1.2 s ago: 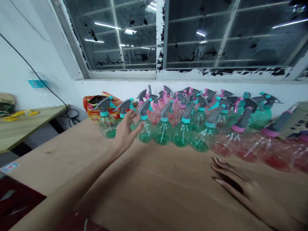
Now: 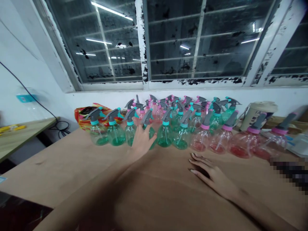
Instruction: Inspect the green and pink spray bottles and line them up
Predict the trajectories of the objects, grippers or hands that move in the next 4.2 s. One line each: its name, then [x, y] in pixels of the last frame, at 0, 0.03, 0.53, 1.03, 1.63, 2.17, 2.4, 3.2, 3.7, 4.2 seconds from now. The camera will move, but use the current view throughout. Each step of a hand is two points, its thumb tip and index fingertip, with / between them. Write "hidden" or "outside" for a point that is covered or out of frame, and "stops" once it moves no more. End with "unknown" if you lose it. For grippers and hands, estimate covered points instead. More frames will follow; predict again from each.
green spray bottle with grey trigger head: [149, 133] [149, 133] [161, 159] [161, 158] [163, 153] [164, 152] stops
left hand: [155, 134]/[153, 125] [155, 135]/[153, 126] [168, 170]/[171, 149] [162, 162]/[157, 135] [169, 144]/[176, 132] [171, 141]/[176, 135] [172, 139]/[175, 137] [171, 139]/[175, 132] [172, 139]/[176, 133] [172, 136]/[171, 140]

